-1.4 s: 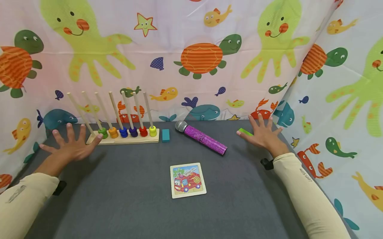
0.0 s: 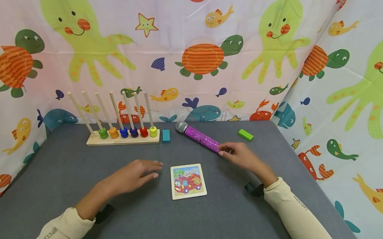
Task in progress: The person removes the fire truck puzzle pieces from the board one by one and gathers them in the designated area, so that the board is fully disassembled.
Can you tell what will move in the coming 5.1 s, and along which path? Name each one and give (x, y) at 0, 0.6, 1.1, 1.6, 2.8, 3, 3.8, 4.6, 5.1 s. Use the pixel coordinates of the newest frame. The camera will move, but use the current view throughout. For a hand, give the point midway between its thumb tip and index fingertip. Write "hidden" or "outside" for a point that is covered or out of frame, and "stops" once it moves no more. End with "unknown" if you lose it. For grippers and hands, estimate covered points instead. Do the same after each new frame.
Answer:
puzzle corner piece with sky and green tree: (178, 173) (178, 173) (178, 173) (178, 173) (178, 173) (178, 173) (174, 174) (175, 172) (193, 164)
left hand: (162, 172) (183, 195) (186, 195) (184, 197) stops
right hand: (220, 151) (203, 161) (197, 165) (193, 168) (180, 171) (178, 173) (177, 173) (178, 170) (194, 161)

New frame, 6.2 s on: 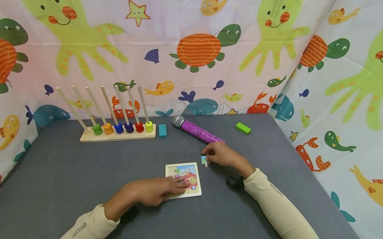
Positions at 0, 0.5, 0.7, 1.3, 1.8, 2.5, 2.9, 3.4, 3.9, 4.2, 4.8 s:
right hand: (206, 156) (193, 160) (189, 162) (179, 168) (177, 166) (177, 166) (177, 165) (179, 167) (182, 168) (183, 168) (186, 166)

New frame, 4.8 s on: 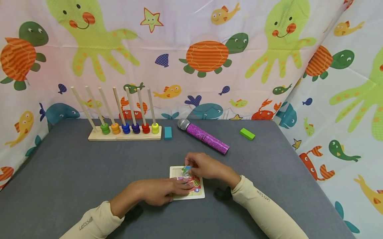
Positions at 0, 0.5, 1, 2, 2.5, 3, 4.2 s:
puzzle edge piece with tree and blue sky: (187, 170) (187, 168) (195, 164) (219, 164) stops
right hand: (190, 168) (190, 165) (195, 160) (220, 160) (223, 160) (219, 158) (195, 167)

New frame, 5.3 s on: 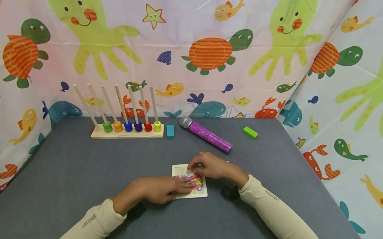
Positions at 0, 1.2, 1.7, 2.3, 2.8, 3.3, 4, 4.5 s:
puzzle corner piece with blue sky and red tab: (195, 170) (198, 170) (207, 165) (225, 158) (230, 161) (233, 162) (236, 164) (237, 164)
right hand: (193, 168) (197, 171) (205, 161) (223, 156) (229, 158) (232, 159) (235, 160) (235, 159)

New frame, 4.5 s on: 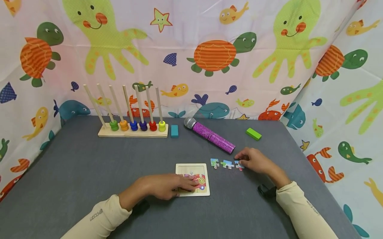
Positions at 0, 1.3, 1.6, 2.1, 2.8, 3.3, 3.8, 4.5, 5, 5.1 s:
puzzle piece with fire truck windshield: hidden (182, 180) (182, 180) (182, 180) (183, 178) (186, 179) (193, 170) (208, 174) (218, 174) (219, 174)
left hand: (191, 189) (184, 177) (184, 177) (184, 177) (185, 177) (184, 177) (185, 177) (186, 182) stops
right hand: (238, 159) (203, 171) (194, 175) (189, 177) (187, 174) (188, 176) (193, 166) (208, 169) (218, 169) (219, 169)

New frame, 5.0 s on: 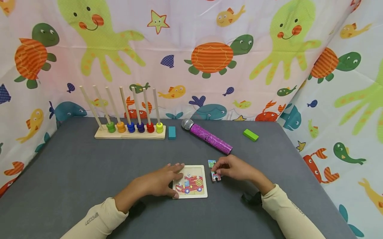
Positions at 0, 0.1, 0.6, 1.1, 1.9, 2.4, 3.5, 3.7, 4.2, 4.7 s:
right hand: (215, 170) (216, 170) (216, 171) (214, 170) (203, 173) (196, 175) (192, 174) stops

